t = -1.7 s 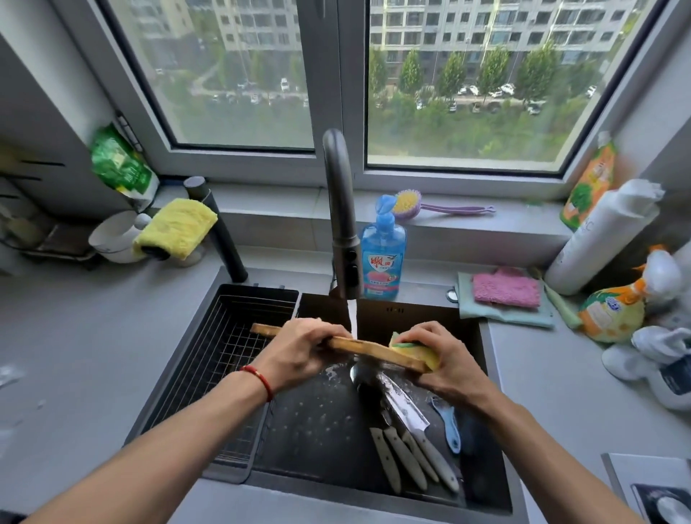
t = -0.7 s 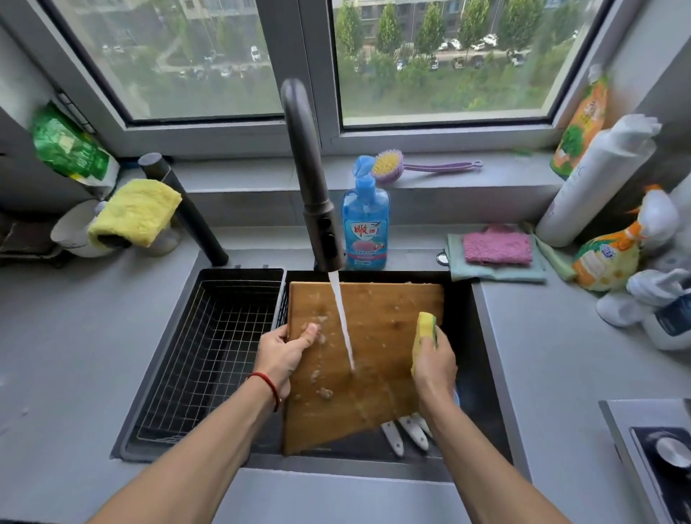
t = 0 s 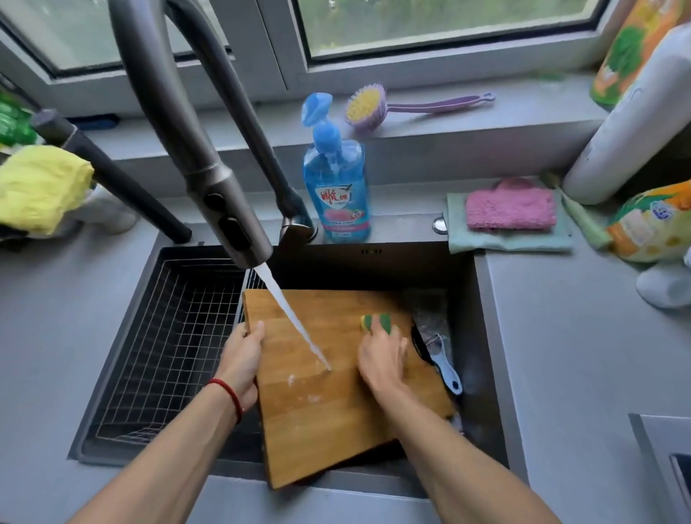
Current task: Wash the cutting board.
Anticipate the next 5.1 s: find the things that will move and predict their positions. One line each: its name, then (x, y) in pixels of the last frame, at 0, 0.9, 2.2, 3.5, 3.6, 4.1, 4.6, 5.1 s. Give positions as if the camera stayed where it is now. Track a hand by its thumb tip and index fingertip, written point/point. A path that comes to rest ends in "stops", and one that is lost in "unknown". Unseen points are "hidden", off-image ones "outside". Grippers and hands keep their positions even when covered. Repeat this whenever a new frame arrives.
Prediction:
wooden cutting board: (337, 376) (340, 374) (343, 369) (346, 360) (346, 359) (346, 354) (336, 358) (331, 359)
yellow and green sponge: (376, 325) (389, 296) (268, 296) (286, 395) (316, 397) (359, 407) (421, 394) (394, 374)
left hand: (263, 321)/(272, 327) (255, 330)/(272, 328) (262, 330)/(277, 320) (264, 354)/(277, 367) (263, 351)/(276, 366) (263, 343)/(272, 366) (249, 347)/(248, 367) (247, 344)/(247, 363)
right hand: (376, 337)/(376, 315) (404, 309)/(397, 285) (261, 307)/(275, 287) (287, 420)/(273, 392) (317, 418)/(308, 391) (362, 416)/(347, 399) (434, 401)/(424, 390) (399, 381)/(393, 377)

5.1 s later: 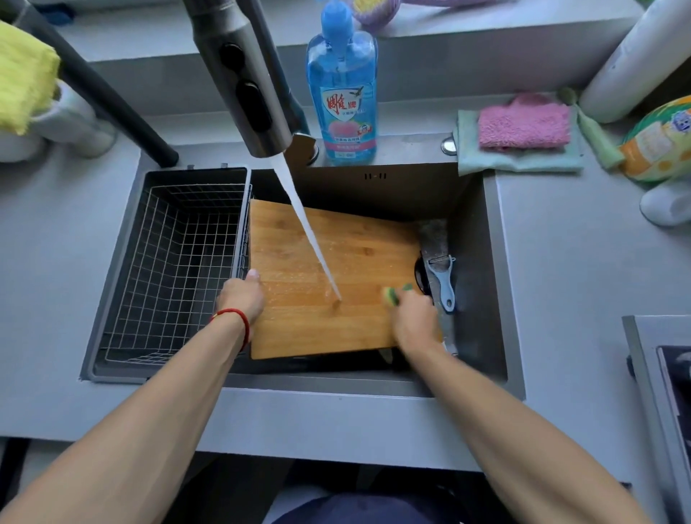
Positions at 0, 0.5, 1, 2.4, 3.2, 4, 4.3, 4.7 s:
wooden cutting board: (335, 283) (335, 286) (334, 284) (346, 295) (345, 285) (350, 273) (369, 268) (349, 283)
yellow and green sponge: (397, 296) (350, 286) (357, 258) (305, 227) (382, 277) (411, 280) (415, 282) (423, 286)
left hand: (251, 268)/(250, 288) (252, 274)/(251, 293) (256, 271)/(264, 287) (261, 292)/(277, 291) (265, 270)/(271, 273) (316, 264)/(309, 274) (349, 253)/(350, 266) (321, 257)/(316, 265)
right hand: (402, 302)/(396, 299) (341, 291)/(344, 282) (357, 268)/(351, 252) (305, 233)/(302, 221) (382, 285)/(375, 266) (420, 289)/(416, 272) (416, 280)/(421, 267) (424, 269)/(429, 252)

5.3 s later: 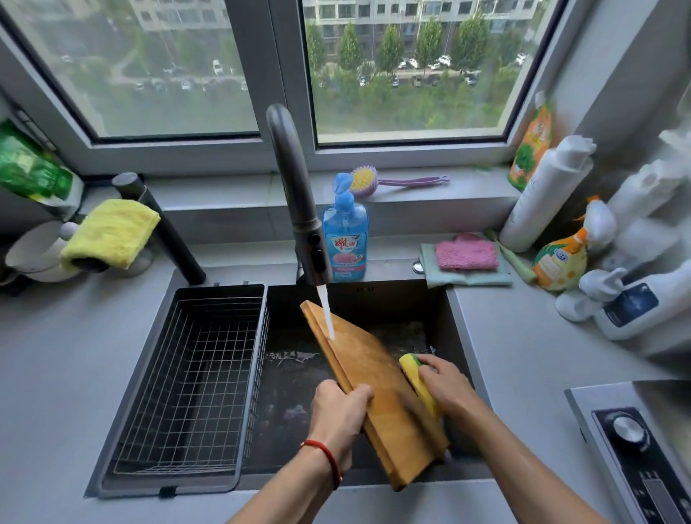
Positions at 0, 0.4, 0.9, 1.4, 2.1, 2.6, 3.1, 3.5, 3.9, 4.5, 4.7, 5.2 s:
wooden cutting board: (373, 391) (388, 391) (351, 380) (344, 371) (359, 375) (408, 383) (410, 366) (385, 375) (323, 367) (307, 370) (304, 377) (321, 391)
yellow and green sponge: (419, 384) (430, 389) (425, 381) (399, 277) (391, 273) stops
left hand: (371, 389)/(363, 392) (395, 387)/(386, 384) (329, 373)/(328, 367) (310, 367)/(303, 367) (348, 375)/(354, 377) (385, 385)/(382, 378) (315, 354)/(319, 379) (293, 351)/(291, 376) (247, 351)/(228, 362) (239, 350)/(228, 364) (218, 338)/(220, 374) (243, 368)/(251, 398)
right hand: (420, 363)/(413, 352) (431, 373)/(418, 356) (428, 366)/(425, 369) (402, 273)/(402, 272) (357, 283)/(354, 280) (375, 314)/(377, 313) (477, 298)/(461, 298) (470, 319)/(461, 332) (409, 321)/(408, 322) (382, 330)/(397, 320) (373, 341)/(401, 326) (370, 353)/(384, 332)

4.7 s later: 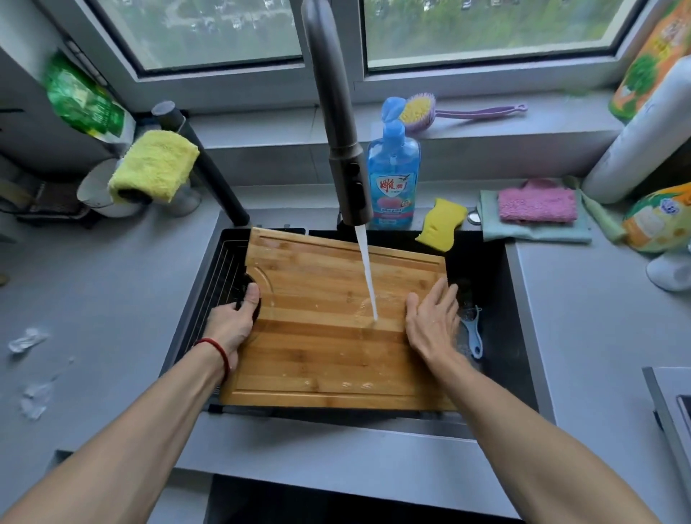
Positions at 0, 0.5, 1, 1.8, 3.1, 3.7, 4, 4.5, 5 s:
wooden cutting board: (340, 322) (357, 337) (383, 351) (392, 333) (427, 310) (387, 307) (357, 318) (385, 331) (436, 313)
left hand: (256, 277)/(259, 311) (281, 307)/(288, 337) (305, 321)/(315, 346) (302, 314)/(313, 339) (334, 282)/(335, 299) (311, 269)/(297, 283) (293, 278)/(277, 292) (303, 309)/(293, 322) (347, 311)/(326, 303)
right hand: (415, 293)/(447, 280) (410, 305)/(427, 285) (408, 297)/(424, 275) (329, 332)/(316, 302) (527, 283)/(538, 281) (484, 298)/(491, 294) (451, 315)/(451, 318) (475, 303)/(481, 316) (528, 280)/(526, 258)

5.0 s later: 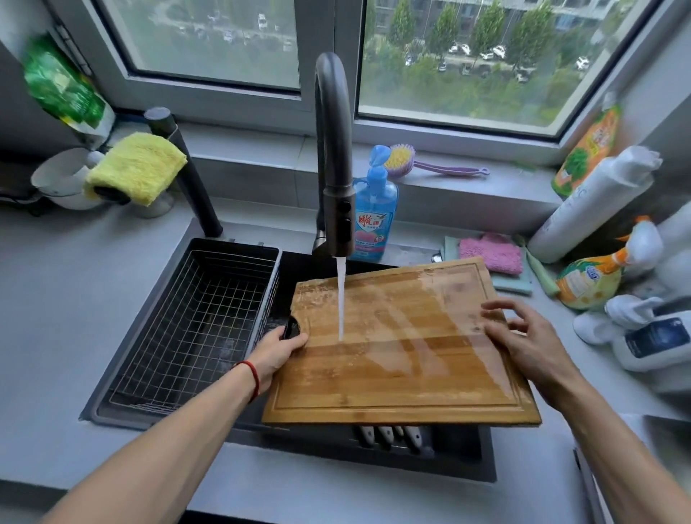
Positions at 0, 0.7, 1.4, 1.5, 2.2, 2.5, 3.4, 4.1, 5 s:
wooden cutting board: (399, 346) (355, 311) (334, 327) (330, 333) (346, 377) (338, 381) (358, 353) (335, 338) (179, 326)
left hand: (314, 335)/(292, 326) (230, 327)/(282, 337) (272, 282)/(263, 297) (274, 291)/(266, 292) (266, 309)/(277, 334) (266, 314)/(274, 336) (258, 301)/(267, 313) (264, 273)/(261, 288) (18, 280)/(5, 304)
right hand: (482, 323)/(482, 303) (445, 264)/(440, 269) (424, 295)/(425, 326) (422, 302)/(422, 332) (277, 330)/(289, 302) (381, 329)/(401, 323) (448, 327)/(443, 337) (424, 348)/(420, 352) (299, 317)/(297, 332)

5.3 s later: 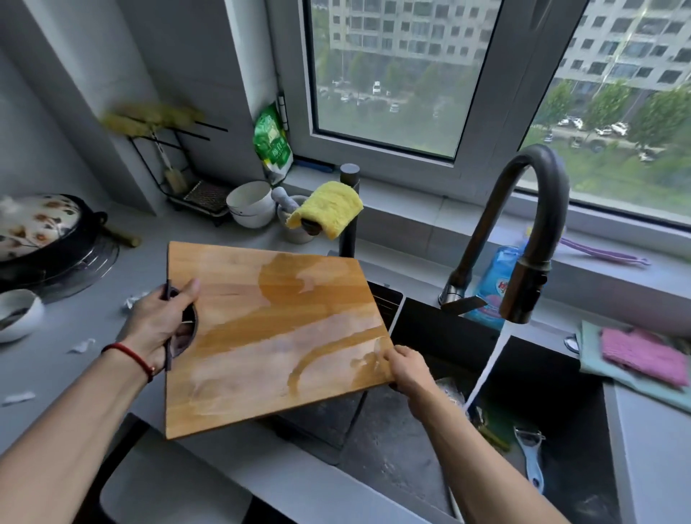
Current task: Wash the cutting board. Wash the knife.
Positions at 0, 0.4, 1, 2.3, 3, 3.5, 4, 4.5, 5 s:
wooden cutting board: (275, 330) (259, 335) (270, 345) (270, 342) (247, 341) stops
yellow and green sponge: (493, 428) (493, 428) (493, 428) (493, 428) (493, 428) (497, 411) (500, 427) (500, 428) (463, 394)
white-handled cleaver knife: (449, 395) (449, 395) (449, 395) (449, 395) (449, 395) (449, 395) (547, 403) (494, 385) (527, 406)
left hand: (199, 279)/(189, 295) (179, 291)/(175, 301) (214, 330)/(209, 344) (204, 330)/(191, 346) (443, 471)/(446, 472) (458, 481)/(442, 473) (464, 478)/(449, 471) (418, 430)/(410, 431) (457, 438)/(448, 452)
right hand: (385, 352)/(378, 358) (362, 361)/(354, 361) (370, 368)/(361, 365) (439, 409)/(431, 405) (515, 452)/(509, 453) (492, 428)/(515, 416) (505, 434)/(519, 427) (514, 435)/(501, 401) (469, 390)/(479, 379)

